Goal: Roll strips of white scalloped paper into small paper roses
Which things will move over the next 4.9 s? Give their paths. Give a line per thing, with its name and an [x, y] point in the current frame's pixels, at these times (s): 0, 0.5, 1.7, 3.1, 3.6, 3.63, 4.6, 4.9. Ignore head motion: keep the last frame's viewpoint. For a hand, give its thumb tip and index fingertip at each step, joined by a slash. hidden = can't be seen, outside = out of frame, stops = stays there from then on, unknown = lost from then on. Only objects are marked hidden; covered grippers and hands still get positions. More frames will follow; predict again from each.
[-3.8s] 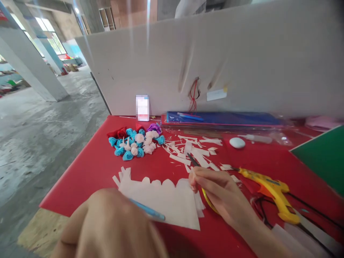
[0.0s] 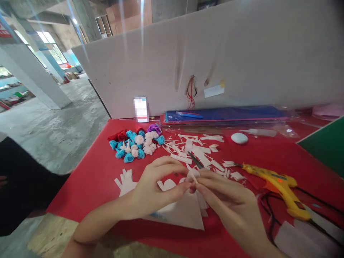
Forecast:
small white paper rose piece: [193, 176] [189, 181] [186, 179] [188, 176] [188, 175] [188, 175] [189, 177] [190, 179]
left hand: [190, 182]/[194, 181] [189, 182]/[194, 189] [189, 181]/[182, 188] [190, 179]/[194, 176] [189, 177]/[191, 176] [189, 177]/[191, 176] [190, 179]/[192, 179] [191, 181]/[193, 180]
right hand: [195, 183]/[188, 188] [188, 186]/[185, 204] [195, 186]/[188, 188] [190, 184]/[190, 180] [188, 182]/[185, 191] [188, 181]/[185, 193] [188, 186]/[185, 188] [191, 185]/[185, 185]

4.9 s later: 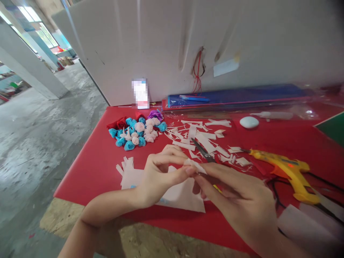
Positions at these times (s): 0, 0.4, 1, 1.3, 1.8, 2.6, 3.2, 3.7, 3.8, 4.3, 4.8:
small white paper rose piece: [195, 166] [195, 166] [198, 165] [197, 165] [198, 166] [199, 174] [202, 173] [200, 174] [200, 174] [197, 181] [199, 184]
left hand: [197, 169]/[200, 167] [196, 167]/[197, 167] [197, 166]/[196, 166] [199, 169]/[198, 168] [200, 170]/[194, 172] [187, 168]/[191, 172] [189, 170]/[194, 175] [187, 169]/[193, 173] [190, 170]/[193, 173] [192, 185]/[184, 184] [184, 172]/[186, 179]
right hand: [196, 172]/[190, 173] [201, 172]/[194, 182] [196, 172]/[196, 188] [198, 171]/[196, 185] [191, 171]/[193, 189] [193, 182]/[197, 200] [197, 181]/[196, 202] [194, 180]/[198, 202] [196, 179]/[200, 199] [190, 186]/[190, 206] [198, 194]/[195, 209]

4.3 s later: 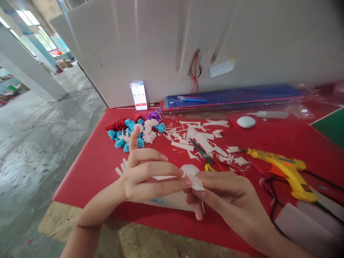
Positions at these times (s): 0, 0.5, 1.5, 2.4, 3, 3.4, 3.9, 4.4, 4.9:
left hand: [190, 186]/[182, 185] [181, 173]/[183, 180] [182, 169]/[189, 176] [192, 186]/[192, 187] [190, 185]/[192, 187] [195, 188]/[192, 188] [196, 179]/[193, 179] [196, 182]/[192, 182] [200, 186]/[192, 184]
right hand: [188, 186]/[188, 207] [196, 194]/[193, 210] [191, 187]/[191, 207] [198, 185]/[201, 212] [195, 183]/[202, 214] [189, 188]/[194, 219] [197, 178]/[196, 194] [201, 178]/[200, 194] [192, 188]/[193, 201]

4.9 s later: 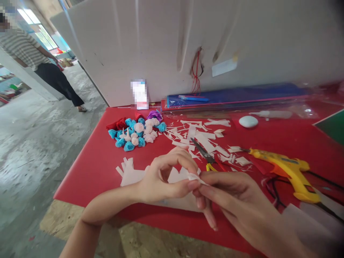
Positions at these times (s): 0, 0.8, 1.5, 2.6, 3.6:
small white paper rose piece: [196, 178] [194, 175] [195, 175] [194, 180] [196, 171]
left hand: [202, 186]/[193, 184] [206, 182]/[192, 181] [200, 187]/[203, 180] [208, 189]/[196, 187] [202, 176]/[203, 153]
right hand: [194, 188]/[195, 201] [206, 181]/[190, 181] [192, 176]/[194, 203] [205, 181]/[192, 195] [194, 180]/[192, 194]

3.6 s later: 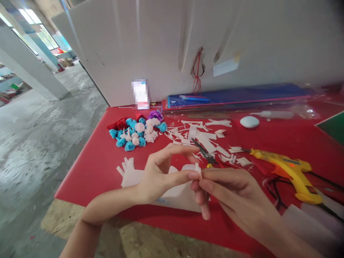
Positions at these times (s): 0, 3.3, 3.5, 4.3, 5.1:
small white paper rose piece: [198, 171] [195, 179] [195, 181] [219, 165] [215, 167]
left hand: [203, 176]/[205, 153] [191, 191]/[195, 189] [195, 187]/[194, 189] [208, 197]/[209, 202] [205, 194]/[202, 204]
right hand: [196, 180]/[194, 194] [193, 192]/[190, 206] [192, 189]/[191, 200] [212, 173]/[204, 181] [208, 175]/[202, 177]

